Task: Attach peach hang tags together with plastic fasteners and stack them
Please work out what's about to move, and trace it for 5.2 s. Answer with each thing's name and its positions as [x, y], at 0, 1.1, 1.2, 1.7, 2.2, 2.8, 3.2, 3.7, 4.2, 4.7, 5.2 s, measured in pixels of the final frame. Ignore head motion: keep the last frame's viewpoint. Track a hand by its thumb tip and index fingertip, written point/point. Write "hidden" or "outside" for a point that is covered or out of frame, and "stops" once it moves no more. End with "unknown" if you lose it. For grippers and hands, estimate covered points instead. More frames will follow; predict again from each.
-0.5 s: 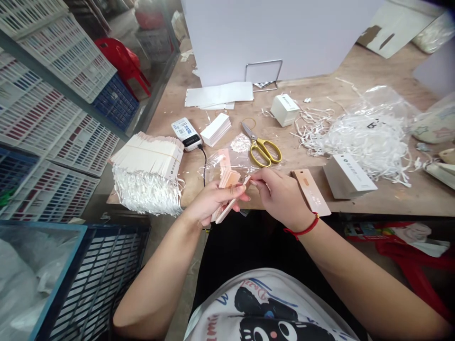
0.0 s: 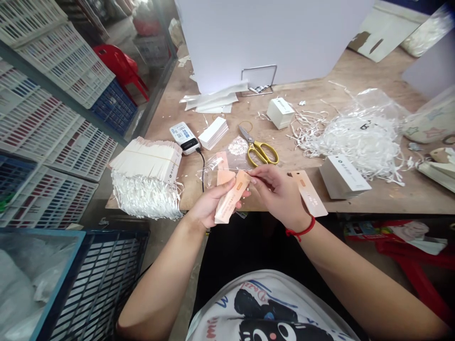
stack of peach hang tags: [225, 189] [224, 181] [226, 182] [227, 186] [226, 180] [228, 177] [235, 172] [238, 178] [228, 185] [238, 197] [233, 199]
small batch of peach hang tags: [233, 197] [238, 193] [241, 183] [239, 190] [236, 183] [238, 180] [249, 170] [253, 186] [307, 195] [305, 190] [305, 190]
left hand: [237, 179]/[247, 182] [248, 183]/[244, 177] [250, 187]/[243, 175] [238, 193]/[244, 177] [239, 187]/[244, 173] [239, 184]/[245, 171] [249, 179]/[247, 166] [258, 163]/[257, 165] [227, 170]/[237, 166] [243, 181]/[250, 178] [227, 176]/[241, 177]
right hand: [252, 180]/[248, 177] [254, 177]/[250, 175] [257, 177]/[254, 174] [253, 183]/[254, 174] [247, 177]/[248, 171] [249, 175]/[252, 169] [244, 184]/[244, 161] [244, 202]/[248, 147] [315, 213]/[281, 176] [255, 232]/[248, 163] [244, 226]/[231, 168]

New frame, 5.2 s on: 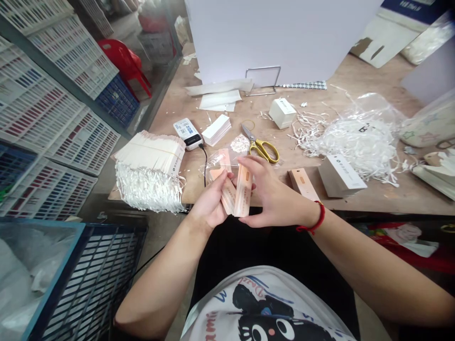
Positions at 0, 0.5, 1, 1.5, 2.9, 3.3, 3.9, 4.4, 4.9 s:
stack of peach hang tags: [235, 191] [233, 195] [232, 196] [234, 200] [236, 194] [236, 184] [234, 179] [237, 172] [237, 182]
small batch of peach hang tags: hidden hidden hidden hidden [241, 197] [242, 182] [241, 178] [244, 172] [243, 183]
left hand: [229, 171]/[243, 171] [239, 171]/[250, 178] [236, 173]/[248, 183] [239, 175]/[253, 183] [248, 176]/[255, 186] [241, 188]/[245, 172] [236, 183]/[246, 173] [240, 180]/[246, 176] [239, 187]/[246, 186]
right hand: [244, 217]/[235, 161] [242, 220]/[231, 162] [238, 223]/[228, 159] [239, 221]/[229, 159] [254, 175]/[252, 180] [252, 172]/[255, 177] [245, 176]/[252, 177] [251, 172]/[256, 172] [253, 184]/[249, 186]

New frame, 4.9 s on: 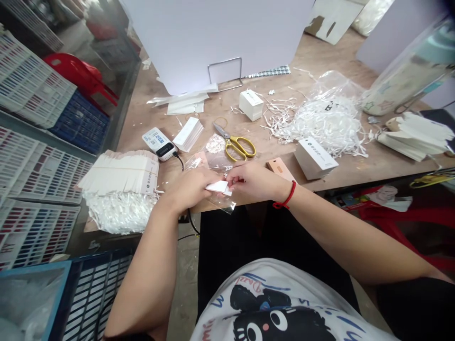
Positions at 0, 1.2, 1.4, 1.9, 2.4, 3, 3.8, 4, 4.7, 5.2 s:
stack of peach hang tags: [215, 188] [217, 203] [231, 217] [200, 219] [193, 212] [183, 217] [192, 222] [201, 219] [207, 215] [204, 206]
small batch of peach hang tags: [221, 188] [229, 205] [260, 208] [287, 182] stops
left hand: [219, 192]/[226, 190] [228, 179]/[236, 181] [245, 195]/[248, 197] [208, 219]/[206, 215] [187, 217]/[194, 199] [190, 217]/[191, 217] [185, 202]/[199, 198] [196, 199]/[208, 196] [204, 187]/[220, 188] [205, 188]/[220, 191]
right hand: [233, 186]/[228, 188] [233, 226]/[217, 173] [267, 221]/[244, 179] [294, 203]/[261, 164] [213, 217]/[204, 204] [197, 217]/[194, 204] [214, 186]/[212, 184] [212, 237]/[191, 187] [220, 240]/[194, 178] [214, 186]/[211, 181]

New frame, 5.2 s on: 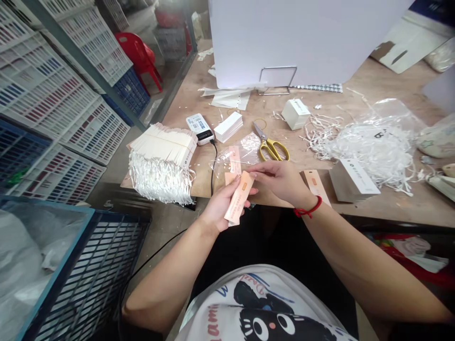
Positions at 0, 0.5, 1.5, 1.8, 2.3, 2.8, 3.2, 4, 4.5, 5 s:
stack of peach hang tags: [233, 191] [232, 187] [234, 179] [240, 177] [237, 180] [240, 181] [240, 181] [236, 179] [259, 198] [249, 198]
small batch of peach hang tags: [240, 197] [240, 198] [246, 190] [251, 188] [250, 185] [255, 189] [254, 192] [250, 190] [288, 203] [319, 195]
left hand: [240, 176]/[251, 182] [246, 180]/[250, 179] [256, 181]/[251, 172] [261, 180]/[254, 169] [258, 180]/[254, 169] [263, 184]/[256, 171] [262, 188]/[259, 173] [256, 179]/[251, 170] [281, 191]/[270, 181] [251, 187]/[261, 182]
right hand: [250, 175]/[246, 171] [253, 177]/[250, 181] [258, 179]/[249, 176] [259, 176]/[252, 176] [262, 170]/[260, 164] [265, 168]/[259, 168] [265, 173]/[263, 170] [243, 217]/[238, 162] [287, 223]/[273, 172] [324, 212]/[298, 174]

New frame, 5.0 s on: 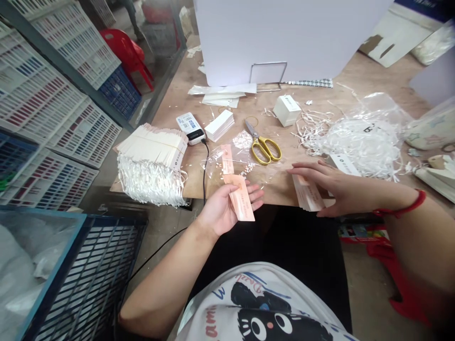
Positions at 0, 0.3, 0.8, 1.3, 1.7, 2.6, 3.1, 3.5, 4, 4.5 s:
stack of peach hang tags: [240, 198] [241, 199] [245, 203] [245, 204] [244, 203] [236, 198] [234, 193] [234, 192] [239, 186] [236, 179]
small batch of peach hang tags: hidden hidden hidden hidden hidden [242, 196] [241, 194] [242, 191] [244, 198] [251, 188]
left hand: [241, 187]/[251, 181] [248, 189]/[254, 183] [243, 181]/[257, 180] [240, 179]/[256, 182] [246, 180]/[254, 184] [240, 181]/[252, 183] [250, 183]/[248, 171] [248, 180]/[246, 170] [252, 179]/[252, 180] [250, 169]/[255, 170]
right hand: [314, 209]/[288, 172] [296, 216]/[286, 160] [252, 231]/[238, 174] [252, 232]/[237, 173] [248, 230]/[235, 173] [256, 171]/[250, 175] [257, 174]/[251, 177] [255, 168]/[249, 171] [238, 218]/[237, 163] [249, 211]/[246, 157]

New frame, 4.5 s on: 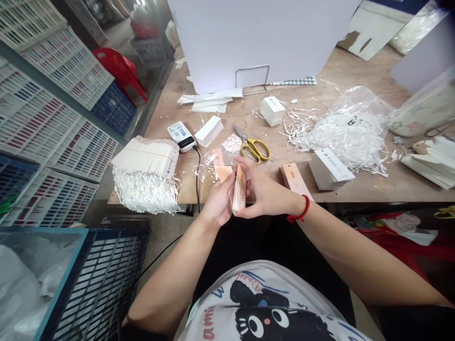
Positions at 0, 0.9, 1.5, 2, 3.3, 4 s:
stack of peach hang tags: [225, 182] [223, 182] [224, 176] [224, 183] hidden [172, 201]
small batch of peach hang tags: [240, 189] [241, 192] [254, 173] [257, 172] [287, 193] [287, 193]
left hand: [238, 172]/[243, 172] [242, 172]/[238, 173] [239, 168]/[238, 170] [242, 170]/[238, 168] [195, 192]/[188, 195] [181, 206]/[176, 209]
right hand: [239, 212]/[232, 160] [242, 221]/[238, 151] [274, 180]/[250, 146] [281, 177]/[250, 144] [215, 214]/[209, 201] [204, 206]/[202, 206]

